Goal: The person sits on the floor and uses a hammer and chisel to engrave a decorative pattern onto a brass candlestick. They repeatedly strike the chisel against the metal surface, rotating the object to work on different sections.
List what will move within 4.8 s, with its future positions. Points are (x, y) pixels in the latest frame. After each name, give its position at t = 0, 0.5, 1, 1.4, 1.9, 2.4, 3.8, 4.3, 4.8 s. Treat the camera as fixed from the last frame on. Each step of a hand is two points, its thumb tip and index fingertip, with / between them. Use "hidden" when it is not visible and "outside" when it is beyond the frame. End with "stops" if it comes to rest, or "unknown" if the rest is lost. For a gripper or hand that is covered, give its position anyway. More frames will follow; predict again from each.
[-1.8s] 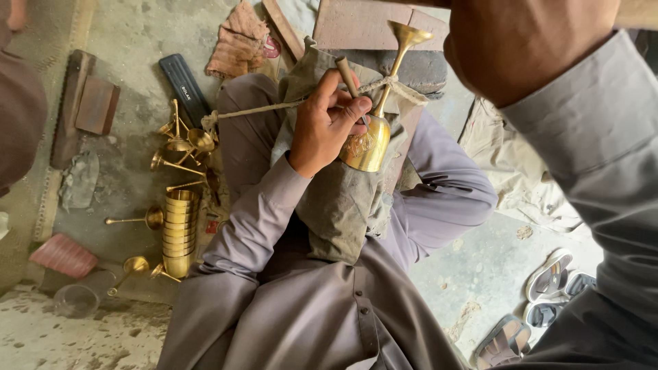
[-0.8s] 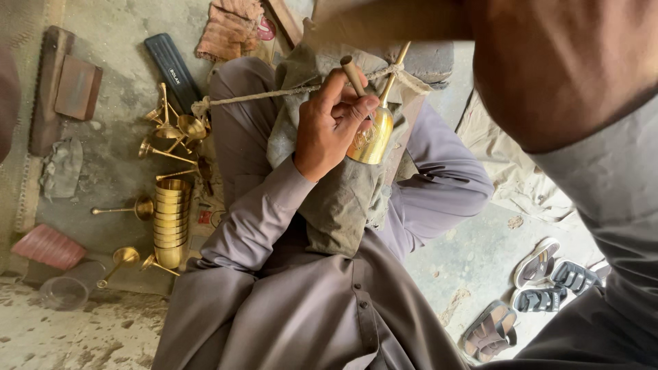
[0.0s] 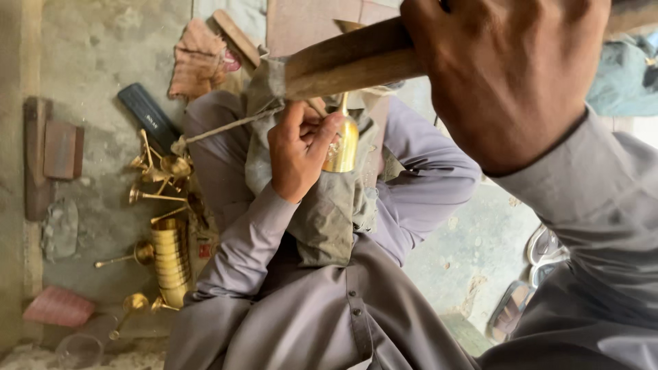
small engraving chisel: (321, 109) (329, 112) (335, 112) (334, 113) (342, 114) hidden (228, 185) (356, 267) (310, 258)
flat wooden mallet stick: (396, 51) (420, 55) (432, 63) (409, 53) (428, 68) (457, 88) (449, 196) hidden hidden
left hand: (338, 116)/(324, 117) (347, 116)/(334, 110) (355, 119)/(340, 118) (356, 122)/(342, 119) (361, 124)/(348, 118) (367, 128)/(349, 123) (246, 183)/(234, 176) (337, 272)/(337, 256) (264, 243)/(253, 227)
right hand: (479, 19)/(441, 4) (472, 26)/(469, 11) (516, 66)/(490, 33) (516, 70)/(497, 38) (511, 84)/(500, 52) (527, 103)/(512, 73) (422, 207)/(443, 199) (376, 250)/(356, 235) (314, 266)/(304, 252)

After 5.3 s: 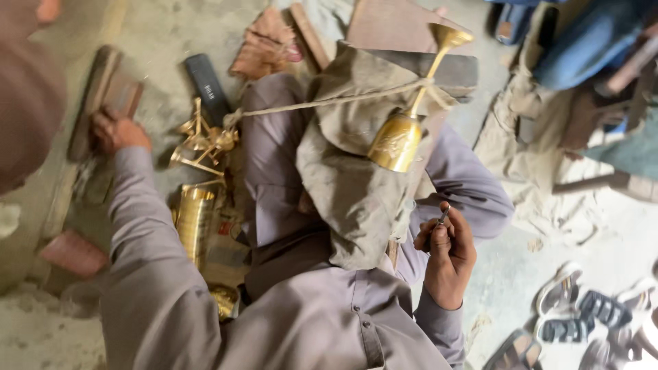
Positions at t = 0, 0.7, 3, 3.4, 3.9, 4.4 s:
small engraving chisel: (442, 219) (464, 210) (423, 204) (423, 206) (419, 218) (414, 214)
brown sharpening stone: (121, 99) (194, 59) (411, 170) stops
left hand: (136, 111)/(86, 87) (213, 91)/(183, 58) (481, 95)/(470, 90) (485, 101)/(474, 92) (483, 101)/(475, 88) (480, 97)/(472, 89)
right hand: (439, 227)/(443, 204) (463, 220)/(470, 202) (422, 194)/(421, 183) (424, 196)/(423, 185) (418, 204)/(416, 196) (412, 197)/(410, 191)

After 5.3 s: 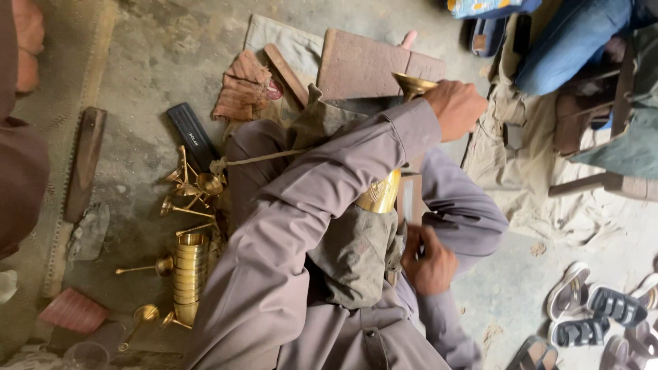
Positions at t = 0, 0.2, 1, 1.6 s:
small engraving chisel: (419, 248) (426, 228) (426, 221) (430, 231)
right hand: (412, 227)/(410, 226) (425, 219)/(423, 213) (422, 210)/(421, 207) (421, 218)/(419, 215)

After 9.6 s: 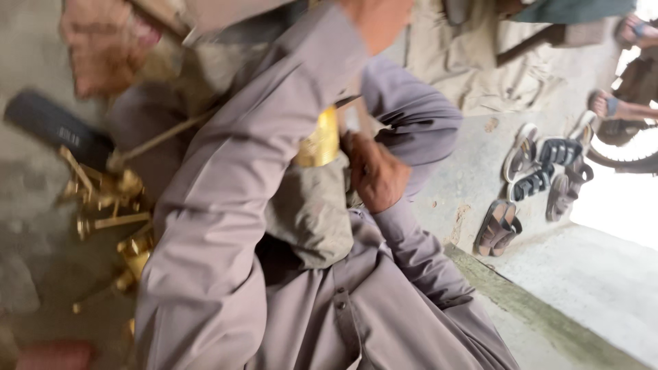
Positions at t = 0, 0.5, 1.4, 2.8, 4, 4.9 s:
brown sharpening stone: (352, 121) (352, 121) (352, 121) (352, 121) (344, 152) outside
left hand: (386, 29)/(369, 17) (408, 14)/outside (404, 10)/outside (386, 22)/outside (332, 170)/(324, 107) outside
right hand: (360, 156)/(356, 142) (362, 159)/(362, 143) (362, 158)/(360, 144) (357, 172)/(358, 155) (417, 183)/(423, 160) (430, 160)/(433, 135)

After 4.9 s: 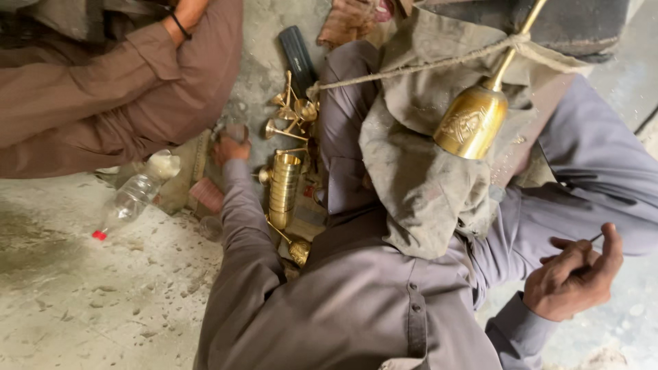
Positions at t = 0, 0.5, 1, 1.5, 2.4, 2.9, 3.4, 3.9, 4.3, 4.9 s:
small engraving chisel: (588, 245) (458, 230) (396, 159) (423, 109) (489, 104) (469, 109) (450, 111) (431, 112) (416, 113) (495, 101)
flat wooden mallet stick: hidden hidden hidden (560, 176) (607, 77) (657, 97) (571, 125) (565, 151) (632, 172) outside
brown sharpening stone: (235, 135) (260, 182) stops
left hand: (250, 138)/(223, 129) (334, 179)/(328, 163) (404, 159)/(398, 148) (450, 132)/(433, 103) (495, 128)/(486, 93) (484, 127)/(469, 102) (462, 144)/(444, 128) (433, 151)/(425, 136) (447, 117)/(429, 106) (497, 125)/(495, 90)
right hand: (589, 248)/(608, 223) (503, 230)/(516, 233) (484, 179)/(493, 162) (525, 215)/(551, 192) outside outside outside outside (630, 173)/outside (628, 159)/outside

